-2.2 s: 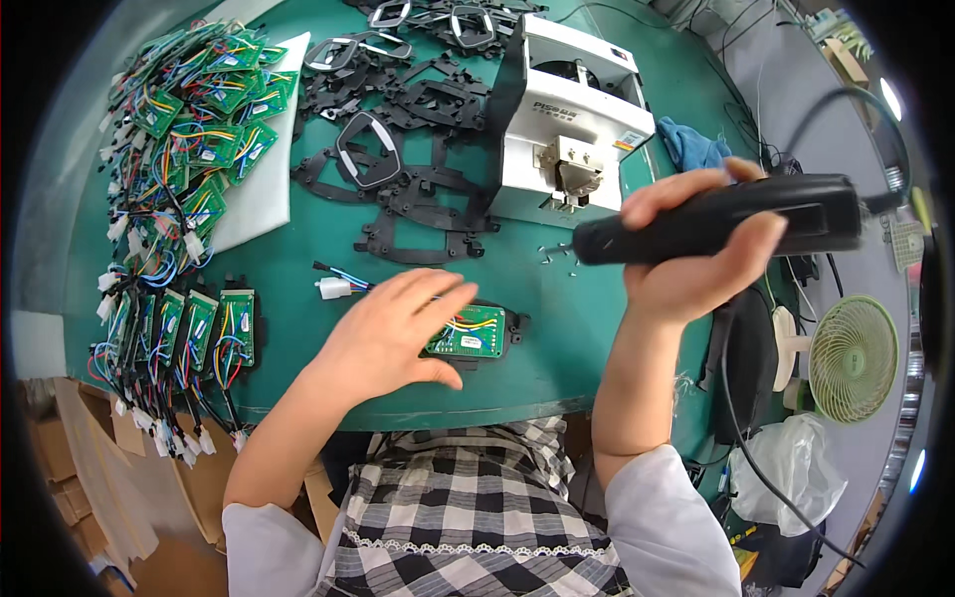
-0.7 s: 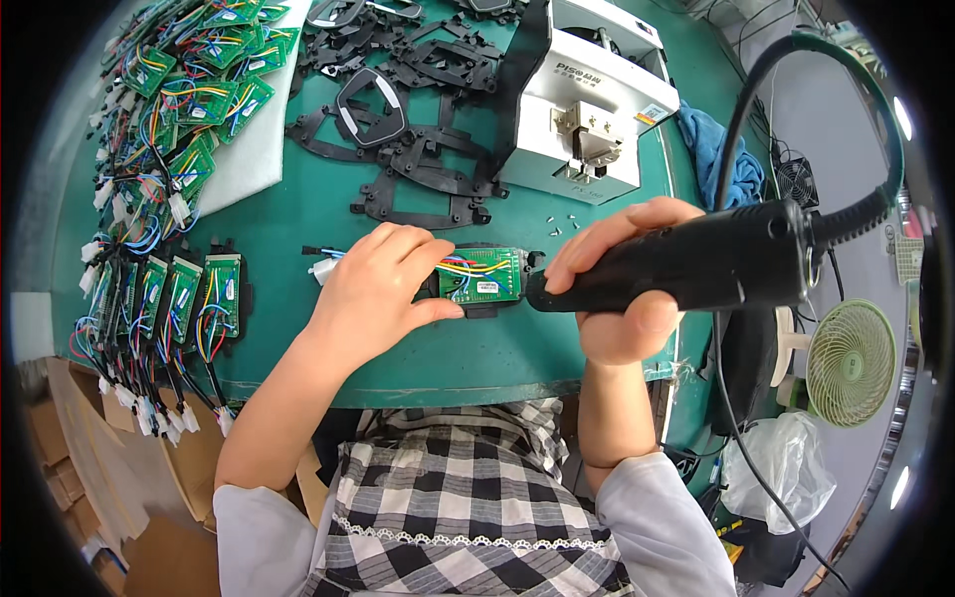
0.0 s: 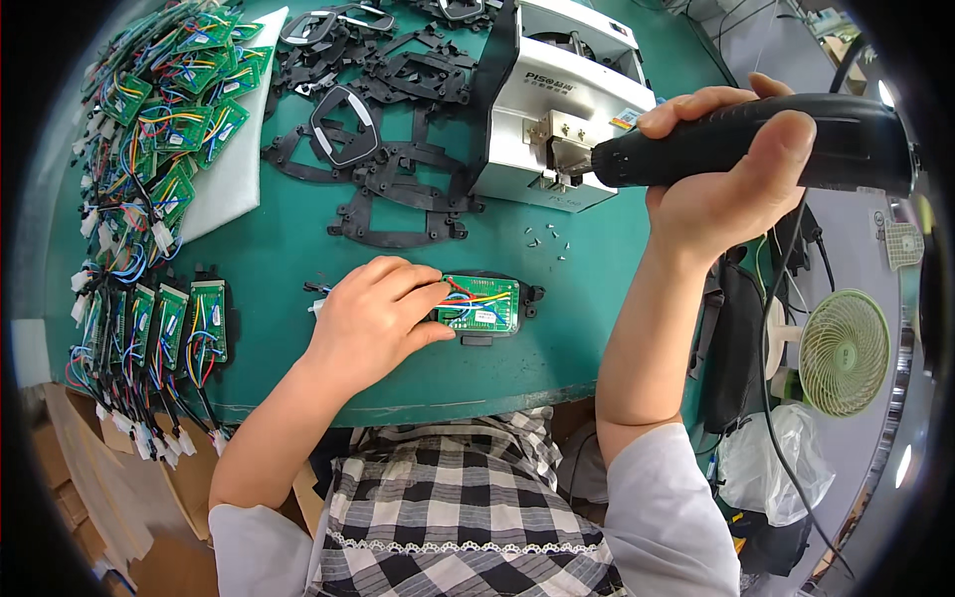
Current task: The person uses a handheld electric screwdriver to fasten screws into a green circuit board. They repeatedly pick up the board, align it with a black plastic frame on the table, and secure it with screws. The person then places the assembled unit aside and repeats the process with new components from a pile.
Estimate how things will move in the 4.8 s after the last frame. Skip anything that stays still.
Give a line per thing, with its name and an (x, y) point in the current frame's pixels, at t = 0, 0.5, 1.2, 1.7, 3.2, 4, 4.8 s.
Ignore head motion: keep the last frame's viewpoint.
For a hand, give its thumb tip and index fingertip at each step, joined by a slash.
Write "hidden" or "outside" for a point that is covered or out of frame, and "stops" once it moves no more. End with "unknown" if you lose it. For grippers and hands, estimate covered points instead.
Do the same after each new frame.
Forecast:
black electric screwdriver: (751, 145) (738, 143) (753, 189) (755, 121) (516, 160) (735, 119) (541, 240)
green circuit board with wires: (477, 303) (478, 307) (480, 314) (480, 314) (459, 323) (477, 299) (440, 310)
black plastic frame: (483, 307) (484, 311) (484, 318) (484, 318) (467, 335) (483, 303) (461, 333)
right hand: (811, 133)/(740, 78) (793, 120)/(734, 77) (875, 237)/(793, 105) (791, 86)/(737, 50) (405, 263)/(440, 151) (764, 82)/(711, 55) (470, 330)/(483, 181)

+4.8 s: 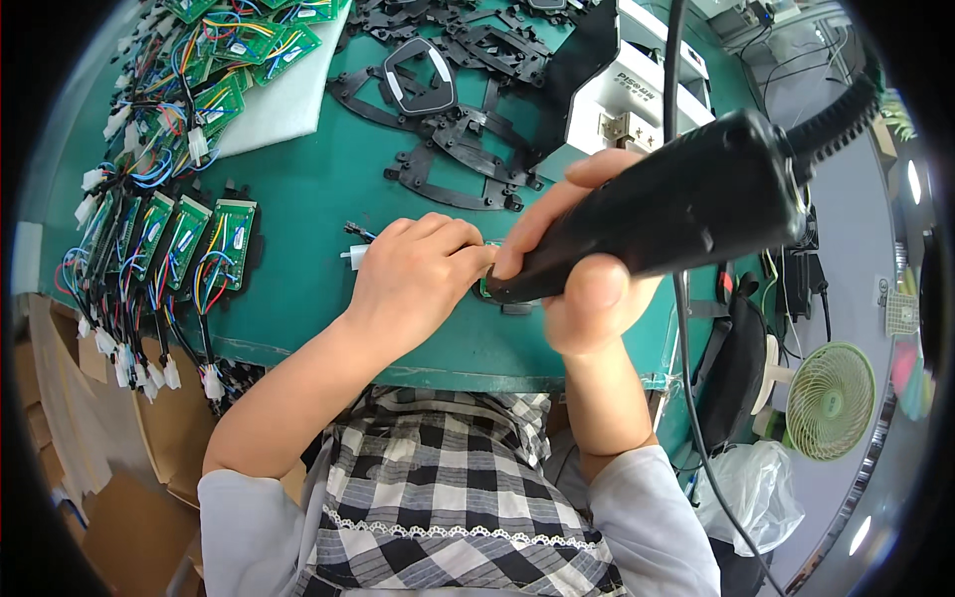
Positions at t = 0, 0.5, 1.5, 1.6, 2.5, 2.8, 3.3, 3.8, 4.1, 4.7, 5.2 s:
black electric screwdriver: (649, 212) (656, 231) (696, 230) (686, 224) (710, 242) (705, 238) (701, 236) (801, 221) (793, 173) (786, 183) (731, 206)
green circuit board with wires: hidden hidden hidden hidden hidden (185, 62) (457, 228) (496, 261) (497, 264) (503, 268) (507, 276)
black plastic frame with silver rim: (418, 78) (418, 78) (418, 78) (418, 78) (418, 78) (418, 78) (418, 78) (418, 78) (418, 78) (418, 78) (511, 283)
left hand: (473, 267)/(485, 258) (474, 283)/(490, 249) (142, 132)/(130, 105) (351, 92)/(348, 56) (370, 118)/(365, 99) (189, 48)/(162, 64) (407, 252)/(381, 249) (475, 301)/(470, 252) (478, 298)/(478, 244) (477, 301)/(478, 247) (485, 312)/(490, 256)
right hand: (602, 269)/(583, 153) (696, 273)/(614, 153) (770, 222)/(719, 169) (763, 216)/(709, 161) (778, 249)/(737, 178) (774, 242)/(730, 171) (773, 240)/(726, 171) (862, 234)/(827, 172) (838, 167)/(800, 125) (833, 176)/(799, 125) (745, 209)/(708, 146)

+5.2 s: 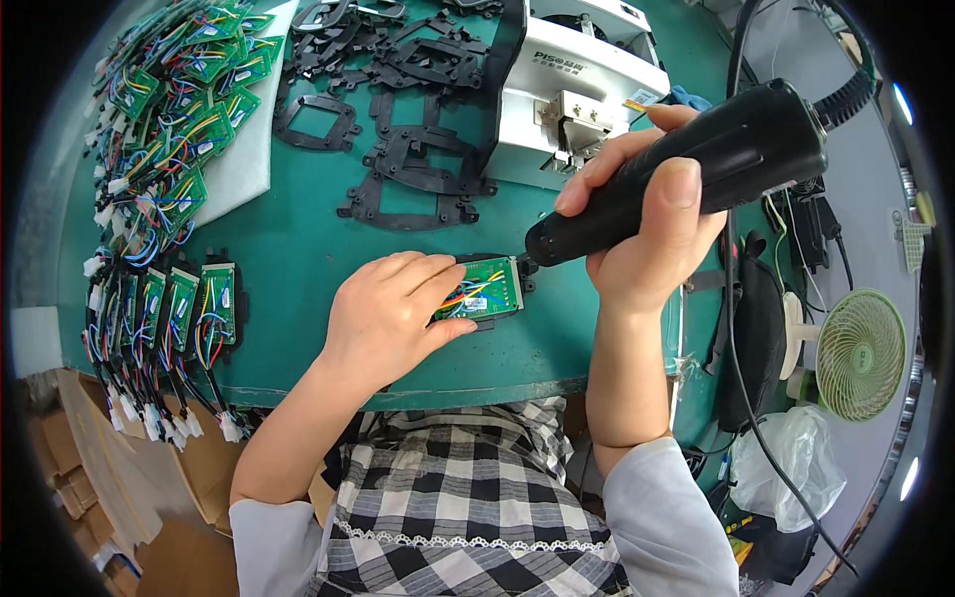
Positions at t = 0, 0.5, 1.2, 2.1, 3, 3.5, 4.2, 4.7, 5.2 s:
black electric screwdriver: (679, 172) (642, 171) (752, 97) (660, 266) (704, 136) (525, 123) (759, 112) (665, 181) (527, 225)
left hand: (463, 327)/(456, 272) (465, 329)/(458, 272) (459, 335)/(458, 273) (460, 327)/(458, 266) (450, 326)/(445, 281) (449, 323)/(447, 282) (446, 321)/(445, 281) (441, 297)/(444, 279) (437, 298)/(443, 282)
right hand: (684, 173)/(646, 105) (586, 213)/(581, 126) (776, 51)/(733, 38) (619, 329)/(608, 178) (777, 106)/(689, 44) (438, 155)/(473, 89) (830, 84)/(762, 31) (754, 169)/(651, 67) (446, 312)/(481, 139)

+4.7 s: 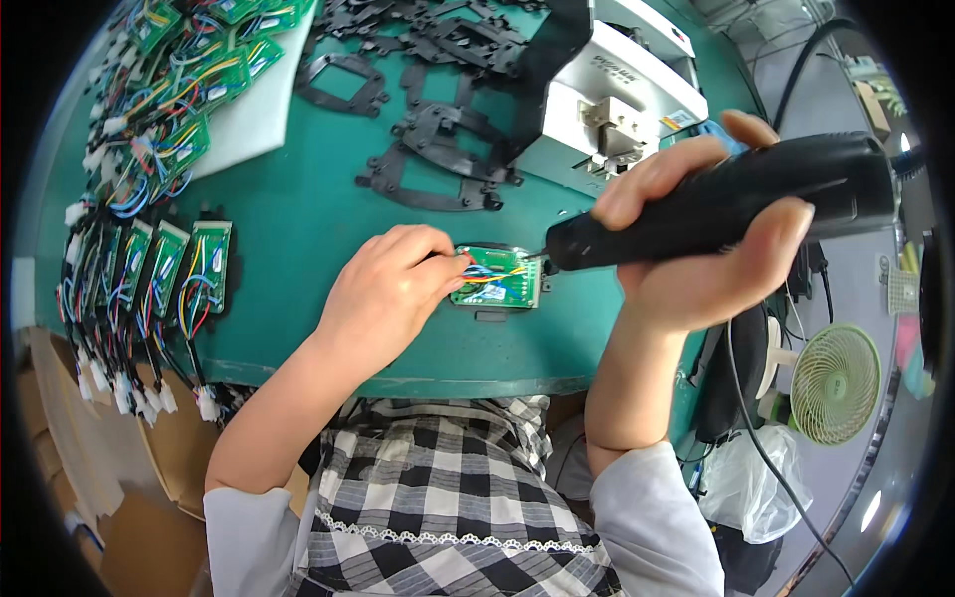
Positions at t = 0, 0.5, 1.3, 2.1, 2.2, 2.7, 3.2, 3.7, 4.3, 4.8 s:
black electric screwdriver: (719, 204) (611, 224) (683, 226) (667, 216) (670, 218) (669, 219) (687, 231) (703, 235) (693, 227) (690, 225)
green circuit board with wires: (495, 278) (474, 276) (472, 257) (159, 255) stops
black plastic frame with silver rim: (497, 282) (490, 300) (491, 256) (170, 264) stops
green circuit board with wires: (221, 78) (221, 78) (221, 78) (221, 78) (221, 78) (221, 78) (221, 78) (221, 78) (225, 81) (369, 109)
black plastic frame: hidden hidden hidden hidden hidden outside outside (461, 310) (454, 264) (454, 264)
left hand: (451, 284)/(457, 266) (448, 285)/(456, 268) (424, 303)/(423, 232) (483, 73)/(458, 54) (490, 65)/(461, 46) outside outside (489, 285)/(491, 263) (223, 110)/(220, 56) (335, 155)/(363, 74)
right hand: (806, 214)/(714, 98) (548, 301)/(549, 128) (779, 210)/(715, 135) (747, 204)/(692, 146) (750, 209)/(698, 150) (749, 215)/(696, 151) (767, 229)/(720, 159) (770, 230)/(737, 181) (761, 219)/(725, 169) (761, 219)/(720, 170)

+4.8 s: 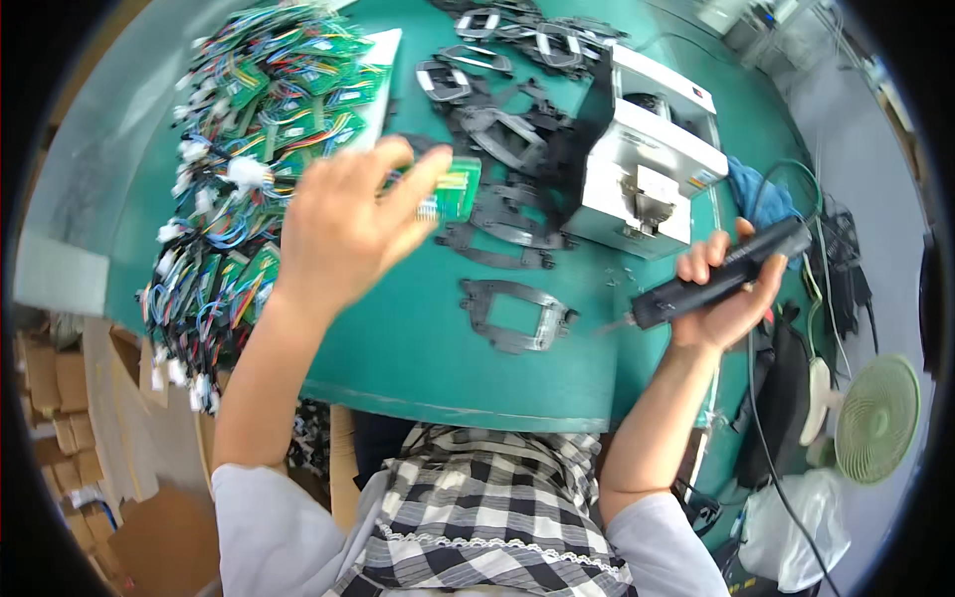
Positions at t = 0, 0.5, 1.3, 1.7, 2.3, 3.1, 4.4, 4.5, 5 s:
black electric screwdriver: (719, 275) (797, 211) (742, 257) (725, 249) (716, 242) (782, 242) (785, 193) (780, 188) (669, 209)
green circuit board with wires: (445, 188) (530, 314) (552, 318) (548, 319) (544, 319) (546, 305) (556, 314) stops
black plastic frame: (515, 315) (515, 315) (556, 323) (553, 325) (549, 325) (551, 311) (560, 319) stops
left hand: (417, 222)/(438, 159) (522, 345)/(516, 287) (544, 352)/(541, 295) (538, 349)/(537, 296) (534, 360)/(538, 298) (526, 339)/(516, 280) (522, 337)/(524, 305) stops
right hand: (784, 261)/(744, 220) (832, 194)/(806, 155) (768, 249)/(740, 195) (727, 251)/(706, 192) (735, 252)/(708, 189) (813, 221)/(780, 164) (819, 157)/(786, 128) (810, 147)/(778, 124) (647, 199)/(637, 147)

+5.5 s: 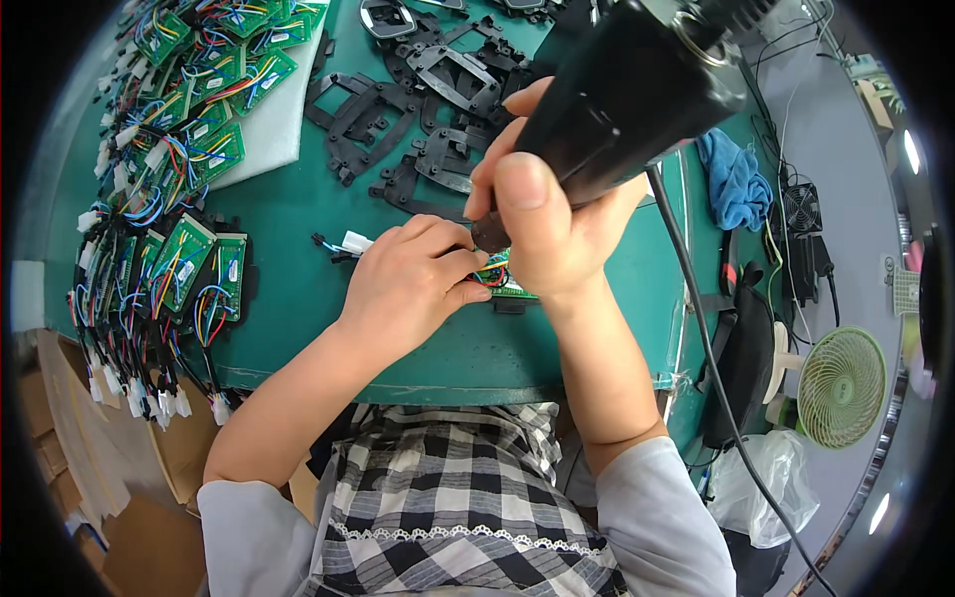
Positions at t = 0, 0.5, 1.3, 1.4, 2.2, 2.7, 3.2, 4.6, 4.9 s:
black electric screwdriver: (612, 119) (792, 157) (629, 203) (625, 201) (717, 232) (686, 215) (688, 226) (734, 235) (798, 194)
green circuit board with wires: (504, 275) (510, 271) (502, 272) (498, 271) (381, 199) (138, 263) stops
black plastic frame: (509, 288) (511, 276) (508, 291) (506, 290) (409, 198) (150, 268) stops
black plastic frame: (454, 76) (454, 76) (454, 76) (454, 76) (454, 76) (454, 76) (402, 13) (502, 304) (502, 304)
green circuit board with wires: (216, 152) (216, 152) (216, 152) (216, 152) (216, 152) (216, 152) (216, 152) (466, 286) (466, 286)
left hand: (477, 294)/(478, 261) (470, 279)/(474, 258) (474, 268)/(469, 260) (471, 268)/(469, 260) (359, 265)/(323, 179) (350, 163)/(310, 173) (379, 11)/(381, 19) (450, 322)/(465, 290) (455, 329)/(466, 282)
right hand: (516, 155)/(525, 98) (845, 130)/(794, 97) (609, 234)/(590, 141) (585, 246)/(580, 143) (809, 224)/(749, 152) (770, 205)/(711, 144) (764, 219)/(715, 167) (809, 249)/(766, 177) (853, 192)/(811, 122)

